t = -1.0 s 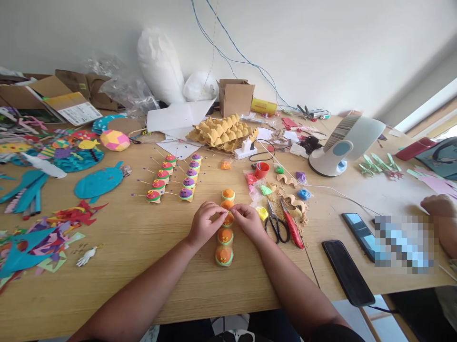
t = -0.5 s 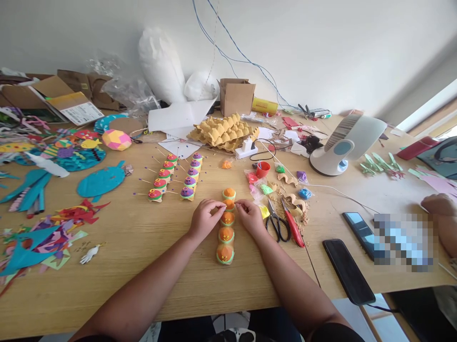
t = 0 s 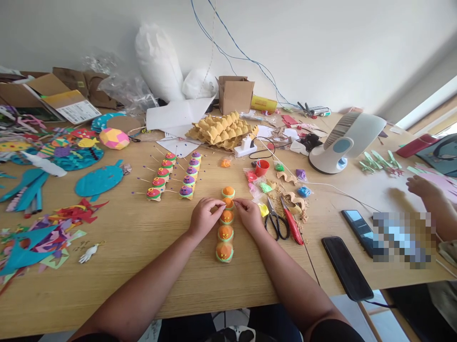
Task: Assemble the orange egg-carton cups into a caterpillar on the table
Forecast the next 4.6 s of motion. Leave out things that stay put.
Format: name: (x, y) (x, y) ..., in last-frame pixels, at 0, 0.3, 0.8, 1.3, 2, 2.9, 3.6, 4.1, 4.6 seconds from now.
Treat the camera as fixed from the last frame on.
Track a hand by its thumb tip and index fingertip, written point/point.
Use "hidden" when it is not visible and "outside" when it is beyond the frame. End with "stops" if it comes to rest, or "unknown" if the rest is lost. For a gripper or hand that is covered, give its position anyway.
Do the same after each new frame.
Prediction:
right hand: (235, 203)/(231, 201) (235, 203)/(231, 201) (234, 203)/(230, 202) (235, 203)/(231, 202) (235, 202)/(230, 202) (236, 203)/(231, 206) (230, 207)/(227, 207) (230, 207)/(230, 208) (235, 203)/(234, 213)

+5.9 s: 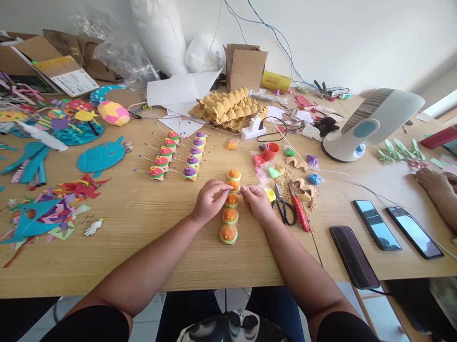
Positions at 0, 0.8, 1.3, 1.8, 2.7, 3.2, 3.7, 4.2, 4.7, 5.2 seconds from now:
right hand: (240, 186)/(238, 193) (237, 191)/(234, 202) (236, 192)/(234, 193) stops

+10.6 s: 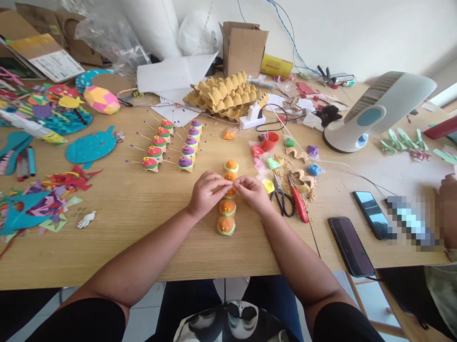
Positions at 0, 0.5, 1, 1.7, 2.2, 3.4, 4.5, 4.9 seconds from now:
left hand: (231, 186)/(232, 184) (223, 178)/(229, 169) (224, 181)/(232, 172) (226, 183)/(232, 173) (226, 183)/(232, 173) (228, 183)/(230, 172) (228, 186)/(232, 176) (228, 186)/(233, 176)

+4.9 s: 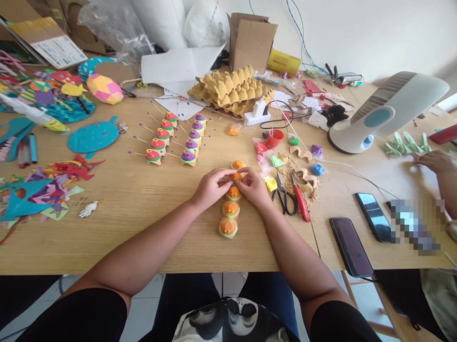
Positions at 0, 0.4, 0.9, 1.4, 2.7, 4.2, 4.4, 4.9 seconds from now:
left hand: (232, 182)/(236, 172) (231, 181)/(236, 172) (236, 193)/(239, 184) (235, 184)/(236, 174) (230, 177)/(232, 172) (236, 184)/(235, 184) (234, 182)/(233, 183) (234, 181)/(235, 179)
right hand: (235, 181)/(237, 174) (237, 181)/(237, 173) (251, 174)/(253, 168) (252, 169)/(255, 164) (247, 170)/(248, 183) (234, 182)/(237, 190) (237, 178)/(239, 187) (252, 170)/(249, 169)

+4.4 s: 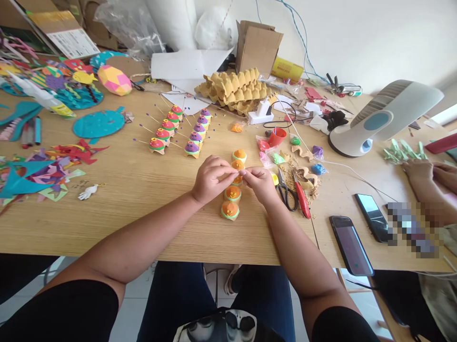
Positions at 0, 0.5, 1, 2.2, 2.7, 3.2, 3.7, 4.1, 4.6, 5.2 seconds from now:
right hand: (241, 168)/(242, 179) (256, 161)/(253, 161) (240, 174)/(239, 177) (239, 173)/(239, 174) (249, 164)/(246, 176) (241, 168)/(240, 181) (241, 170)/(240, 174) (248, 164)/(245, 178) (243, 168)/(241, 176) (246, 165)/(242, 176)

